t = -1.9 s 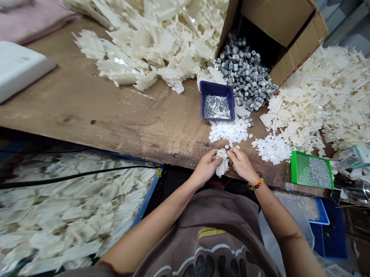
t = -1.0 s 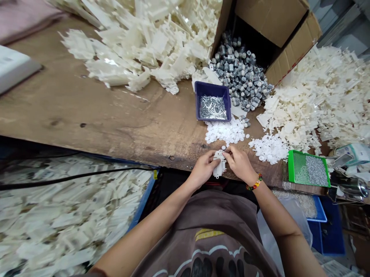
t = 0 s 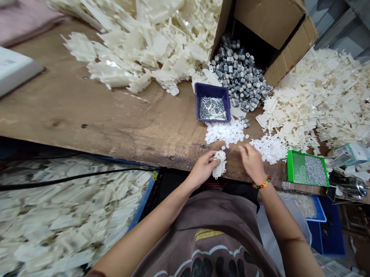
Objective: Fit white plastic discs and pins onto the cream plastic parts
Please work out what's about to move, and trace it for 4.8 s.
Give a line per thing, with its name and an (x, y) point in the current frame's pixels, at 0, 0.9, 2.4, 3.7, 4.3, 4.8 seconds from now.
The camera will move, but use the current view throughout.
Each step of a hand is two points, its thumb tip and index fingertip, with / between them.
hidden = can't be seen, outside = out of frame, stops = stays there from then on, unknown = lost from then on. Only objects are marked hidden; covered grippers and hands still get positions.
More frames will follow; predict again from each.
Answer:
cream plastic base part: (219, 164) (236, 164) (234, 163) (234, 141) (234, 149) (235, 151)
cream plastic cover part: hidden hidden hidden hidden (263, 120) (256, 121)
small grey metal cylinder: hidden hidden hidden (243, 136) (238, 146) hidden
left hand: (224, 160)/(223, 156) (240, 165)/(241, 155) (239, 164)/(241, 153) (238, 143)/(238, 135) (242, 150)/(238, 144) (239, 152)/(239, 145)
right hand: (240, 148)/(240, 154) (240, 154)/(241, 152) (237, 158)/(234, 158) (247, 135)/(247, 135) (262, 123)/(259, 127) (256, 121)/(251, 115)

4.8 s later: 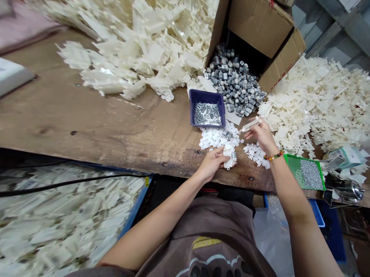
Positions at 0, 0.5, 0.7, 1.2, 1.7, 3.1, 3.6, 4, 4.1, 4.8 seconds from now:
cream plastic base part: (230, 156) (226, 157) (224, 159) (226, 162) (225, 164) hidden hidden hidden hidden hidden
cream plastic cover part: (250, 125) (227, 152) (224, 154) (225, 159) (225, 161) hidden hidden hidden hidden hidden
bunch of cream plastic parts: (102, 75) (102, 75) (102, 75) (102, 75) (102, 75) (86, 58) (91, 60) (141, 102) (147, 111) (157, 119)
left hand: (233, 157)/(233, 150) (228, 154)/(229, 142) (231, 158)/(228, 145) (229, 168)/(232, 153) (230, 172)/(230, 150) (70, 221)/(78, 200) (26, 22)/(6, 13) unknown
right hand: (250, 126)/(245, 120) (226, 170)/(227, 151) (231, 164)/(228, 155) (230, 159)/(229, 157) (228, 156)/(233, 161) (98, 40)/(103, 29) (117, 48)/(132, 46) (150, 85)/(152, 80) (156, 91)/(149, 84) (216, 118)/(218, 119)

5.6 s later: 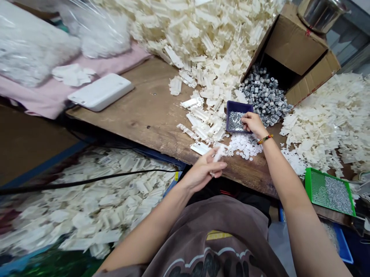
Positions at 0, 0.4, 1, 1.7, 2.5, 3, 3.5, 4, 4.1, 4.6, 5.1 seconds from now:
cream plastic base part: (218, 156) (233, 173) (236, 173) (236, 173) (231, 169) (230, 171) (240, 173) (239, 173) (239, 172) (246, 174) (247, 171)
left hand: (227, 162)/(227, 149) (240, 169)/(240, 166) (241, 170)/(240, 167) (241, 170)/(241, 167) (236, 165)/(234, 161) (236, 166)/(234, 162) (245, 173)/(245, 165) (244, 172)/(244, 163) (245, 172)/(244, 163) (250, 175)/(250, 165) (251, 171)/(252, 160)
right hand: (241, 119)/(243, 120) (241, 155)/(243, 156) (242, 164)/(240, 167) (240, 166)/(240, 170) (237, 157)/(238, 159) (235, 164)/(235, 166) (247, 159)/(248, 160) (243, 165)/(244, 169) (242, 166)/(241, 170) (268, 160)/(268, 161) (252, 161)/(251, 165)

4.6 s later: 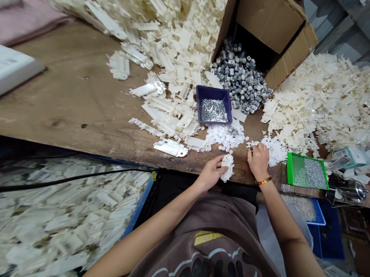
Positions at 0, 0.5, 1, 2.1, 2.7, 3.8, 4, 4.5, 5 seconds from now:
cream plastic base part: (227, 168) (228, 164) (223, 159) (233, 157) (234, 159) (237, 160) (237, 161) (234, 163) (231, 164)
cream plastic cover part: hidden hidden hidden hidden (269, 122) (240, 158) (238, 159) (236, 162) (232, 161)
small grey metal cylinder: hidden hidden (236, 140) (237, 157) (239, 159) hidden hidden hidden hidden
left hand: (232, 168)/(231, 157) (232, 164)/(233, 151) (228, 160)/(228, 148) (238, 158)/(236, 149) (239, 160)/(238, 151) (241, 157)/(242, 142) (241, 157)/(243, 143) (238, 161)/(243, 149) (239, 167)/(240, 151)
right hand: (251, 149)/(251, 150) (233, 153)/(232, 157) (235, 142)/(230, 141) (237, 115)/(230, 109) (264, 126)/(266, 127) (243, 150)/(241, 147) (241, 151)/(238, 147) (239, 154)/(239, 150) (237, 156)/(236, 153)

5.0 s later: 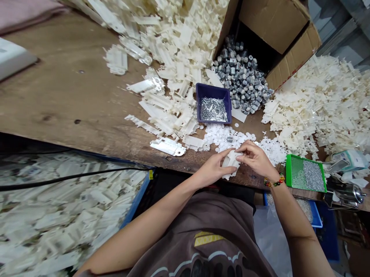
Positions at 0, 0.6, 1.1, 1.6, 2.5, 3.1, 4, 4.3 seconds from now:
cream plastic base part: (230, 165) (229, 162) (229, 162) (226, 158) (214, 158) (213, 159) hidden hidden
cream plastic cover part: (231, 162) (230, 159) (229, 160) (226, 156) (215, 153) (214, 154) hidden hidden
cream plastic base part: (168, 147) (168, 147) (168, 147) (168, 147) (168, 147) (168, 147) (166, 144) (157, 143)
left hand: (238, 168)/(240, 152) (230, 170)/(235, 146) (234, 167)/(235, 148) (231, 165)/(232, 146) (215, 164)/(220, 150) (216, 164)/(220, 152) (150, 185)/(163, 174) (170, 149)/(175, 143)
right hand: (236, 157)/(235, 154) (235, 157)/(234, 155) (234, 156)/(235, 155) (233, 152)/(234, 156) (212, 160)/(222, 158) (214, 161)/(218, 162) (171, 154)/(172, 154) (215, 112)/(214, 115)

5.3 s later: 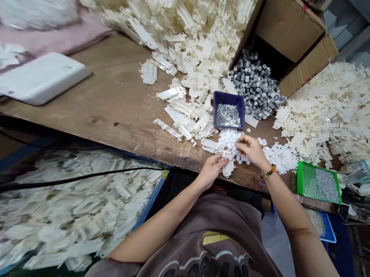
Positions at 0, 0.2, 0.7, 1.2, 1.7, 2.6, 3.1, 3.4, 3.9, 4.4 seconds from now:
right hand: (236, 141)/(236, 142) (234, 151)/(235, 153) (232, 154)/(230, 156) (234, 153)/(235, 155) (232, 158)/(232, 161) (251, 130)/(249, 131) (244, 133)/(242, 134) (240, 136)/(240, 137) (239, 138)/(238, 141) (240, 162)/(239, 163)

